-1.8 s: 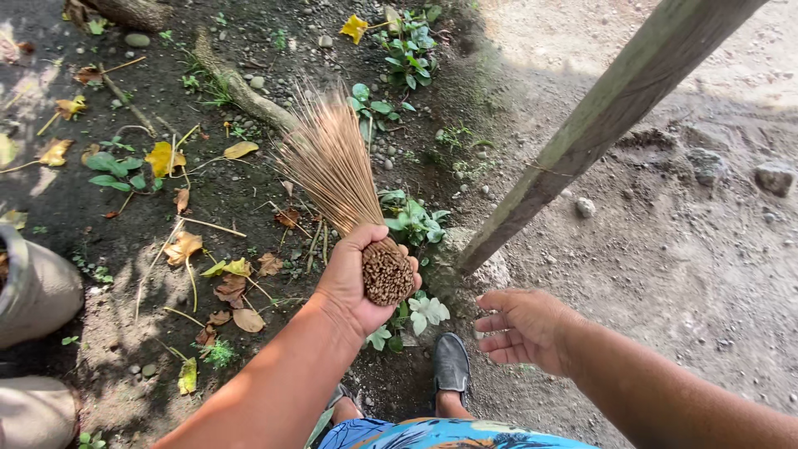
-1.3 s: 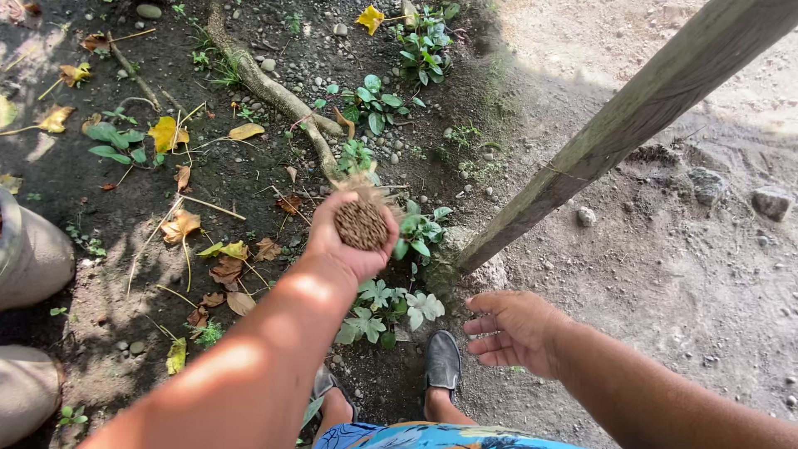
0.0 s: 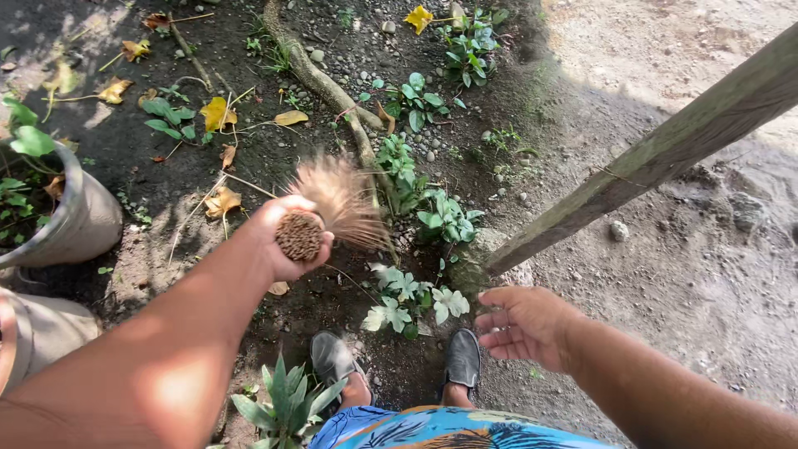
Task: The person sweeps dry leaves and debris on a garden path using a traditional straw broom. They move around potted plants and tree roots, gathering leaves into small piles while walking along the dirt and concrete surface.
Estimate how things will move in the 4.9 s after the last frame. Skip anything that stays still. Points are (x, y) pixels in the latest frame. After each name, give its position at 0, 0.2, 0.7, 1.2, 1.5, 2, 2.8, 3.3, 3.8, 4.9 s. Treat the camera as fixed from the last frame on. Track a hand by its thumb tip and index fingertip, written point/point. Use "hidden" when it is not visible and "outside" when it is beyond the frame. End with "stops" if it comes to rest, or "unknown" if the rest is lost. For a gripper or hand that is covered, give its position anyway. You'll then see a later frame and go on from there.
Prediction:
straw broom: (322, 218) (295, 212) (228, 254) (59, 361) (128, 365) (65, 380) outside outside outside outside
left hand: (310, 203)/(308, 212) (314, 233)/(318, 246) (228, 243)/(229, 254) (77, 347)/(96, 351) (100, 341)/(116, 342) (84, 350)/(103, 346) outside outside outside outside
right hand: (481, 297)/(483, 305) (459, 304)/(457, 309) (397, 288)/(401, 292) (310, 283)/(317, 291) (311, 293)/(318, 300) (259, 295)/(275, 297) (150, 361)/(176, 355) (161, 383)/(186, 375) (167, 378)/(195, 367) (202, 331)/(227, 326)

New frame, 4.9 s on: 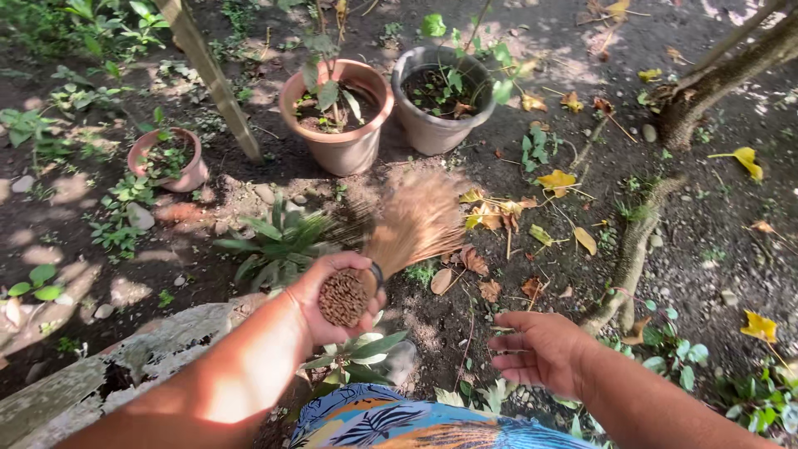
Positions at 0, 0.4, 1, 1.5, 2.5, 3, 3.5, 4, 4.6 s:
straw broom: (380, 256) (332, 286) (472, 229) (488, 233) (560, 181) (399, 168) (535, 91) (580, 84) (626, 220)
left hand: (365, 259)/(368, 278) (361, 259)/(372, 271) (475, 232)/(476, 249) (486, 214)/(496, 229) (543, 164)/(550, 181) (407, 128)/(417, 129) (528, 81)/(525, 97) (572, 97)/(560, 108) (626, 222)/(611, 225)
right hand: (502, 318)/(495, 325) (489, 303)/(481, 313) (524, 313)/(509, 316) (552, 334)/(538, 340) (632, 287)/(612, 288) (652, 269)/(633, 278) (602, 192)/(584, 198) (612, 229)/(597, 236) (600, 345)/(580, 341)

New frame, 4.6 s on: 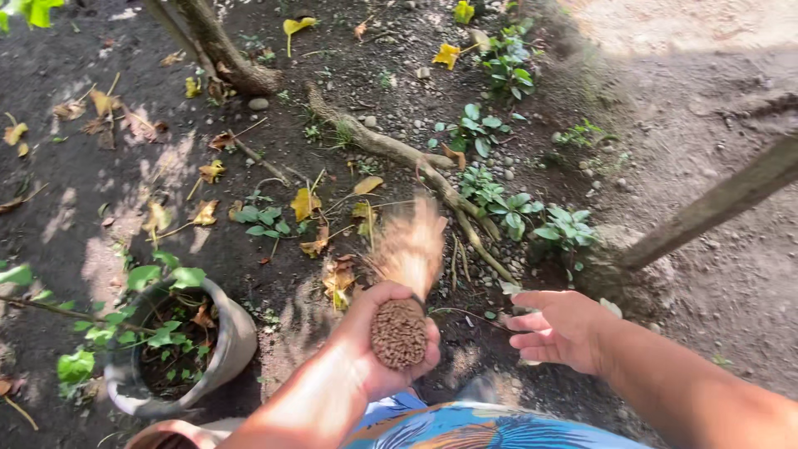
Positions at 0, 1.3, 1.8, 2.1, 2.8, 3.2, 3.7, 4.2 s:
straw broom: (404, 287) (280, 235) (313, 352) (215, 297) (264, 301) (250, 317) (215, 265) (194, 239)
left hand: (406, 287)/(410, 306) (311, 244)/(317, 255) (297, 328)/(312, 348) (235, 307)/(242, 318) (282, 324)/(285, 337) (226, 296)/(239, 312) (219, 282)/(228, 292) (211, 241)/(220, 249)
right hand: (522, 299)/(512, 304) (496, 353)/(499, 362) (431, 320)/(433, 329) (431, 337)/(435, 344) (417, 340)/(424, 347) (397, 315)/(404, 320) (359, 312)/(364, 320) (362, 297)/(371, 303)

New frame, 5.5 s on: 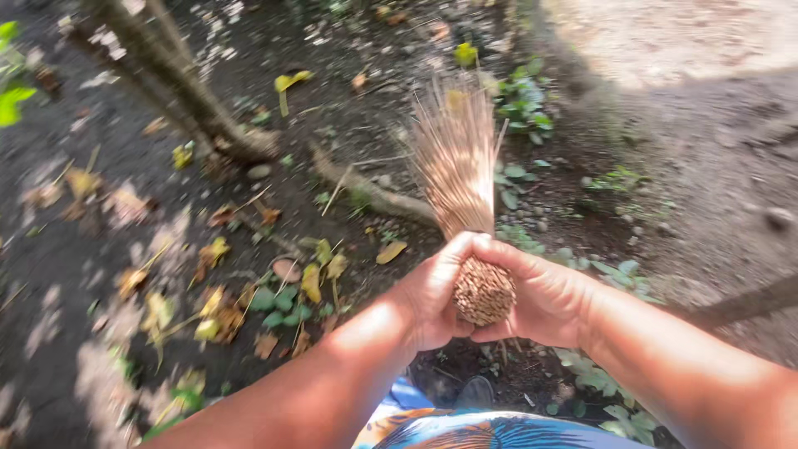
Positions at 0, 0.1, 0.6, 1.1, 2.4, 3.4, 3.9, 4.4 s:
straw broom: (469, 218) (504, 206) (598, 219) (732, 188) (603, 198) (595, 202) (508, 205) (471, 185)
left hand: (484, 234)/(509, 258) (512, 229)/(528, 260) (456, 228)/(446, 241) (458, 181)/(449, 193) (475, 189)/(459, 204) (418, 207)/(412, 220) (370, 199)/(389, 230) (376, 195)/(391, 206)
right hand: (483, 240)/(450, 268) (514, 237)/(487, 252) (622, 247)/(597, 259) (708, 210)/(705, 216) (645, 212)/(636, 227) (622, 246)/(624, 239) (547, 232)/(522, 215) (507, 222)/(477, 196)

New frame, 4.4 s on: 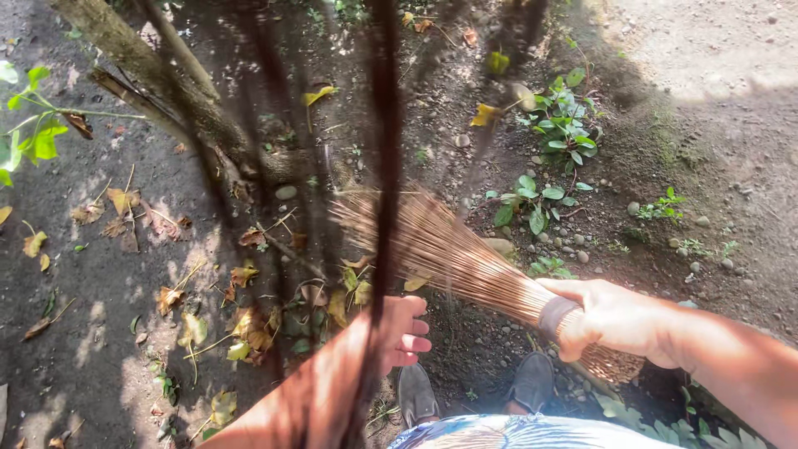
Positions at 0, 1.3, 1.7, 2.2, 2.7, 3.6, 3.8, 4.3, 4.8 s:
straw broom: (511, 289) (388, 290) (335, 289) (264, 302) (323, 366) (224, 320) (230, 302) (280, 256) (391, 157)
oval tan leaf: (313, 294) (313, 294) (313, 294) (351, 353) hidden hidden hidden hidden hidden
left hand: (402, 317)/(418, 309) (367, 276)/(380, 277) (351, 290)/(357, 301) (282, 300)/(287, 307) (304, 352)/(322, 359) (228, 307)/(235, 314) (259, 300)/(269, 311) (291, 247)/(298, 257) (382, 148)/(390, 158)
right hand: (556, 353)/(517, 297) (477, 289)/(493, 305) (465, 309)/(475, 321) (461, 315)/(469, 322) (393, 305)/(402, 315) (401, 308)/(411, 315) (408, 312)/(417, 318) (431, 288)/(442, 295) (475, 224)/(477, 240)

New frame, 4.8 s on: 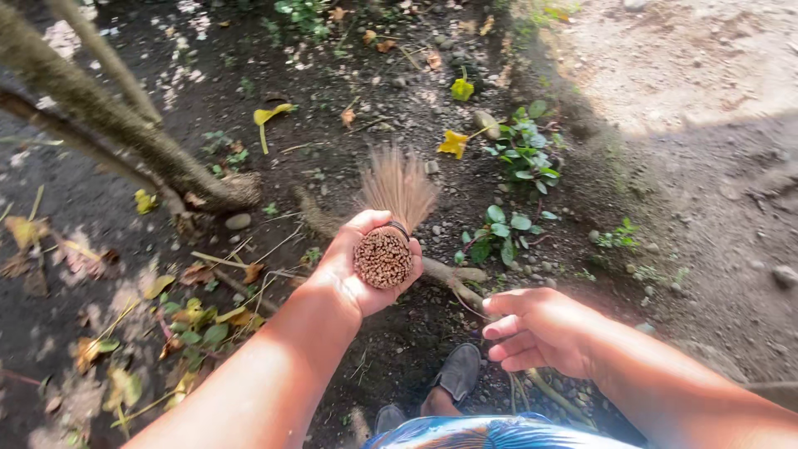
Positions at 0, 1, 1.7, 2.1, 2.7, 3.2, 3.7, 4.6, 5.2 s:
straw broom: (391, 224) (448, 177) (426, 145) (441, 129) (308, 92) (395, 61) (471, 61) outside outside
yellow-green leaf: (461, 89) (461, 89) (461, 89) (461, 89) (461, 89) (461, 89) (461, 89) (464, 30) outside
left hand: (382, 215)/(391, 225) (442, 160)/(449, 175) (428, 140)/(433, 152) (430, 115)/(439, 131) (323, 95)/(335, 114) (401, 60)/(419, 105) (384, 36)/(386, 76) outside outside
right hand: (491, 302)/(488, 314) (539, 247)/(535, 260) (517, 216)/(513, 233) (508, 210)/(505, 229) (396, 108)/(401, 150) (384, 69)/(377, 81) (458, 68)/(463, 84) (501, 3)/(504, 18) outside

